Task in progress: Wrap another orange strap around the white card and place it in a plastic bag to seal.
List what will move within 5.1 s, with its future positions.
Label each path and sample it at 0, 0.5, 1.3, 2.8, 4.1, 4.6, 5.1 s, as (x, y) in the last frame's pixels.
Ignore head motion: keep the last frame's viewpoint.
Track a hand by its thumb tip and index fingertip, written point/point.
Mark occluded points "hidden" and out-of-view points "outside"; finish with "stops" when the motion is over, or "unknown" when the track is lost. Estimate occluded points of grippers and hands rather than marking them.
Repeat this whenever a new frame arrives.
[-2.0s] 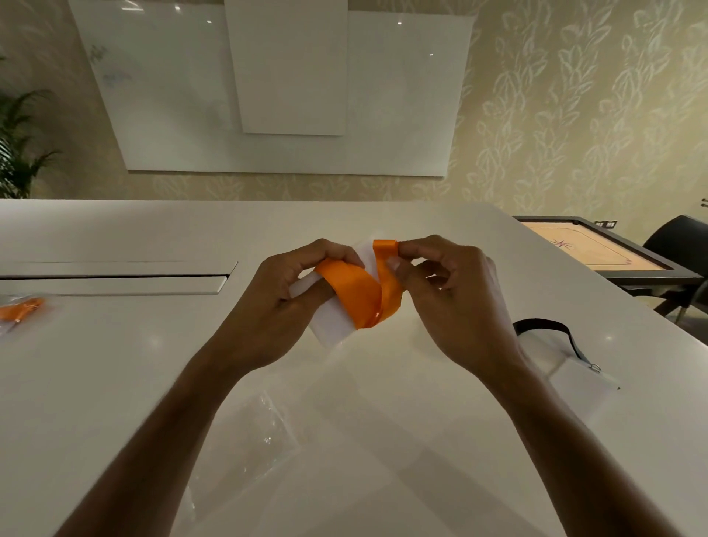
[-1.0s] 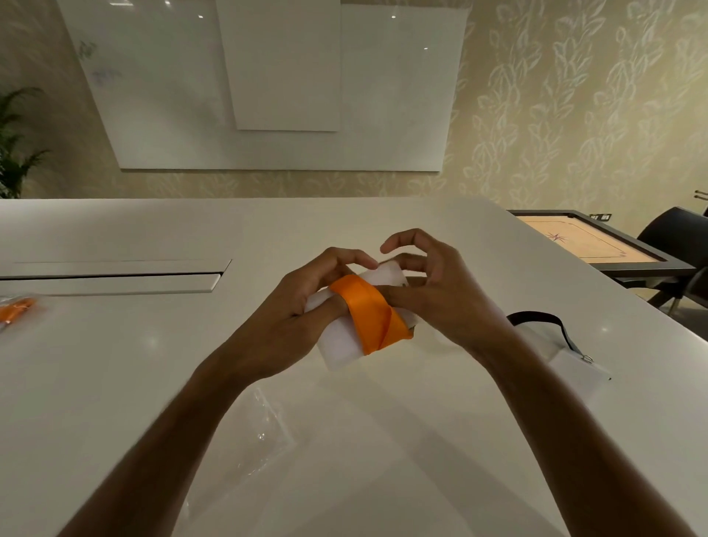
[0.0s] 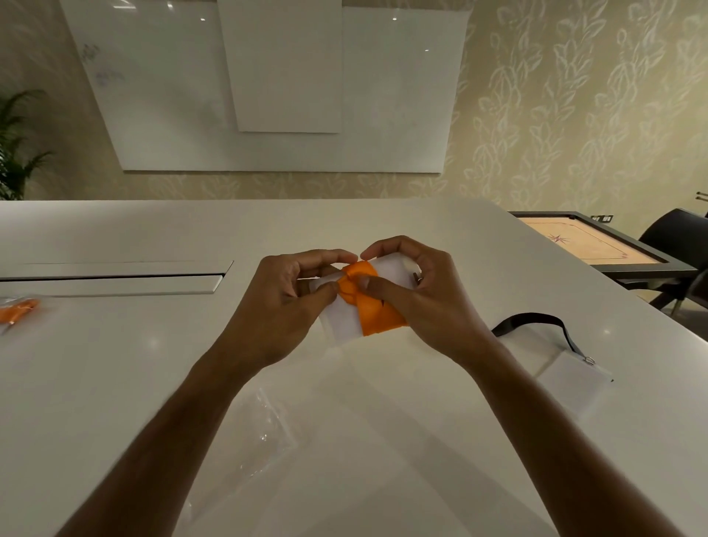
white card with orange strap: (366, 299) (358, 329) (380, 435) (380, 435) (405, 383) (385, 414) (369, 423)
clear plastic bag: (246, 446) (246, 446) (312, 378) (380, 419) (326, 411) (339, 435) (349, 434)
left hand: (339, 274)/(358, 254) (333, 297)/(343, 288) (333, 358)/(331, 360) (412, 456)/(367, 344) (347, 437)/(325, 358) (374, 465)/(352, 376) (382, 475)/(352, 385)
right hand: (358, 274)/(362, 257) (355, 366)/(356, 295) (388, 398)/(389, 378) (378, 407)/(370, 400) (398, 422)/(414, 353) (386, 454)/(382, 376) (371, 421)/(387, 373)

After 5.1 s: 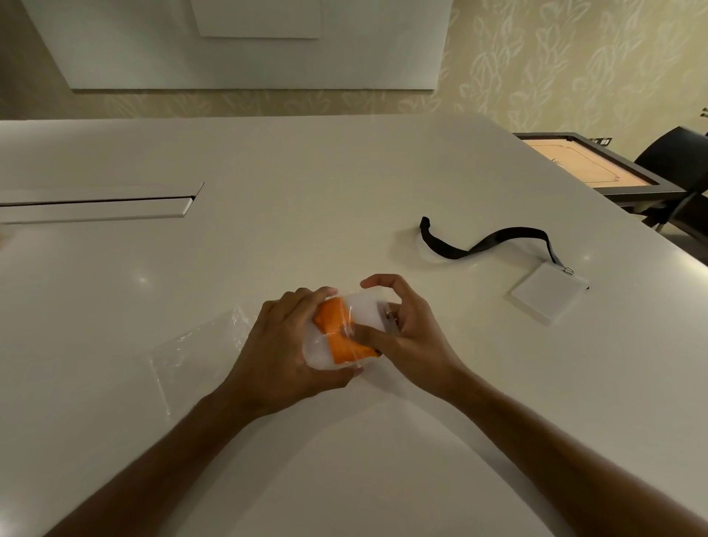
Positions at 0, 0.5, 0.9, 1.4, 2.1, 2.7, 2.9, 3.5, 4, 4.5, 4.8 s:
white card with orange strap: (345, 329) (330, 322) (316, 336) (302, 350) (312, 348) (314, 351) (316, 350) (320, 350) (315, 349) (319, 350) (299, 327)
clear plastic bag: (321, 334) (321, 324) (317, 335) (300, 348) (309, 345) (312, 348) (314, 347) (317, 347) (312, 345) (318, 348) (300, 323)
left hand: (358, 374)/(330, 297) (360, 358)/(325, 281) (365, 358)/(335, 285) (323, 304)/(319, 284) (291, 290)/(303, 287) (289, 284)/(299, 283) (290, 286)/(298, 284) (291, 285)/(299, 280) (283, 283)/(292, 279) (289, 290)/(299, 285) (263, 269)/(271, 266)
right hand: (347, 327)/(363, 282) (367, 302)/(365, 311) (346, 329)/(338, 334) (359, 327)/(343, 332) (356, 314)/(365, 288) (358, 309)/(358, 319) (358, 307)/(357, 317) (365, 307)/(363, 319) (369, 311)/(361, 317) (365, 304)/(360, 312) (319, 314)/(336, 244)

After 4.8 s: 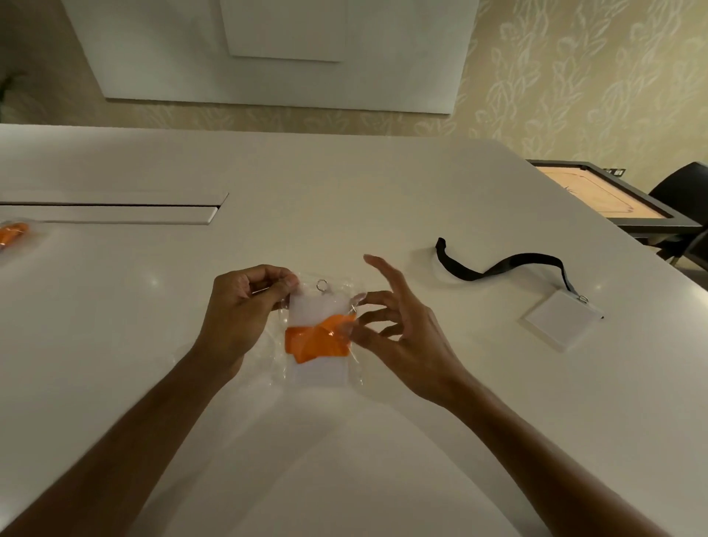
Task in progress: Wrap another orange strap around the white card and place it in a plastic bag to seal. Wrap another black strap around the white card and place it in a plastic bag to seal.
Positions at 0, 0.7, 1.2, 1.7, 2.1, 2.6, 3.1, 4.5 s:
white card with orange strap: (320, 338) (155, 280) (69, 253) (55, 239) stops
clear plastic bag: (320, 334) (156, 281) (71, 253) (57, 240) stops
white card with black strap: (564, 318) (564, 318) (564, 318) (564, 318) (564, 318) (564, 318) (564, 318) (418, 208)
left hand: (289, 280)/(297, 278) (93, 279)/(82, 283) (15, 246)/(13, 247) outside (81, 255)/(75, 249) (209, 274)/(201, 260) (375, 320)/(366, 313) (375, 222)/(375, 216)
right hand: (342, 326)/(362, 260) (138, 296)/(150, 260) (65, 260)/(75, 234) (53, 226)/(87, 207) (124, 238)/(134, 256) (312, 262)/(321, 276) (495, 299)/(496, 282) (441, 222)/(430, 219)

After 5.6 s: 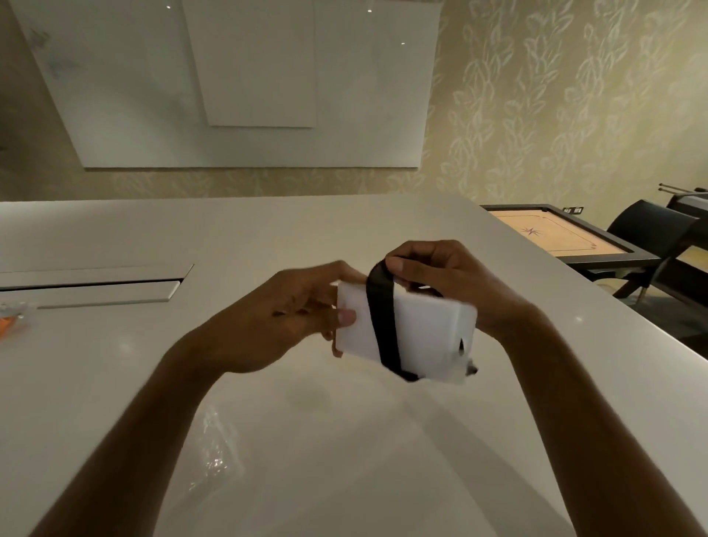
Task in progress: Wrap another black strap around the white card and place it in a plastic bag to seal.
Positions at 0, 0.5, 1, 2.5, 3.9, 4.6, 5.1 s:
white card with black strap: (405, 331) (294, 212) (313, 222) (347, 257) (323, 291) (329, 287) (333, 288)
left hand: (354, 312)/(372, 294) (259, 224)/(257, 207) (280, 236)/(278, 216) (297, 263)/(307, 242) (301, 286)/(331, 270) (309, 288)/(337, 261) (315, 283)/(335, 274)
right hand: (386, 268)/(382, 278) (356, 325)/(325, 264) (311, 314)/(332, 268) (359, 296)/(341, 282) (333, 281)/(332, 277) (334, 295)/(336, 295) (348, 270)/(349, 270)

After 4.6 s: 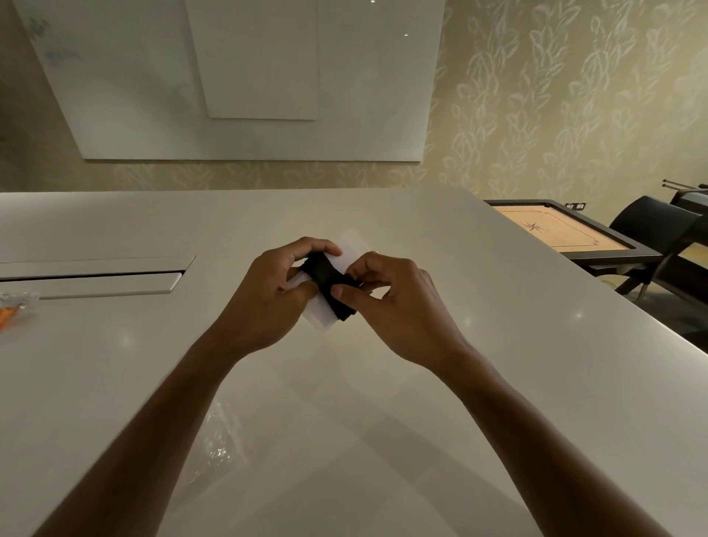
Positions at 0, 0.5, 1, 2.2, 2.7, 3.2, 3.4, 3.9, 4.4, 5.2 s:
white card with black strap: (332, 280) (336, 280) (342, 274) (337, 284) (341, 282) (338, 289) (337, 306) (339, 349) (352, 384) (354, 362)
left hand: (313, 279)/(341, 253) (318, 275)/(339, 265) (327, 264)/(344, 251) (322, 273)/(345, 264) (322, 271)/(338, 247) (322, 284)/(334, 245) (320, 295)/(338, 260) (314, 344)/(316, 319) (248, 396)/(220, 412) (325, 370)/(328, 333)
right hand: (338, 287)/(340, 287) (352, 261)/(354, 261) (362, 258)/(354, 253) (326, 298)/(332, 303) (336, 287)/(356, 247) (323, 304)/(338, 247) (336, 344)/(333, 261) (352, 388)/(347, 325) (360, 422)/(366, 358) (379, 420)/(368, 330)

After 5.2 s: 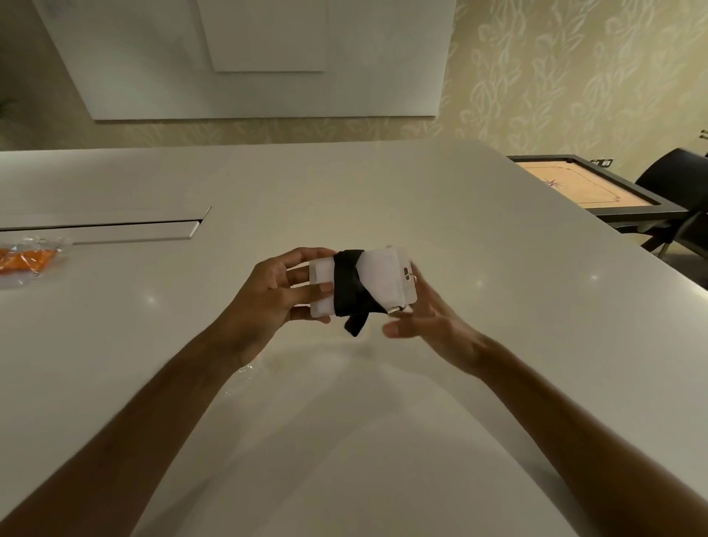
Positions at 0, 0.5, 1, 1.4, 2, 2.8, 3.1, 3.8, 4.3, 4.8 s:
white card with black strap: (361, 282) (342, 271) (350, 284) (338, 294) (351, 305) (346, 301) (355, 303) (350, 306) (349, 294) (350, 301)
left hand: (334, 288)/(337, 257) (317, 274)/(326, 234) (324, 280)/(336, 253) (313, 288)/(335, 275) (333, 313)/(356, 306) (336, 294)/(352, 291) (347, 294)/(362, 291) (329, 301)/(345, 267) (334, 284)/(337, 264) (337, 292)/(346, 269)
right hand: (383, 331)/(374, 259) (361, 309)/(378, 279) (361, 308)/(352, 296) (351, 322)/(329, 314) (380, 286)/(373, 275) (374, 296)/(356, 290) (379, 289)/(367, 279) (352, 309)/(344, 320) (360, 301)/(351, 287) (353, 309)/(344, 315)

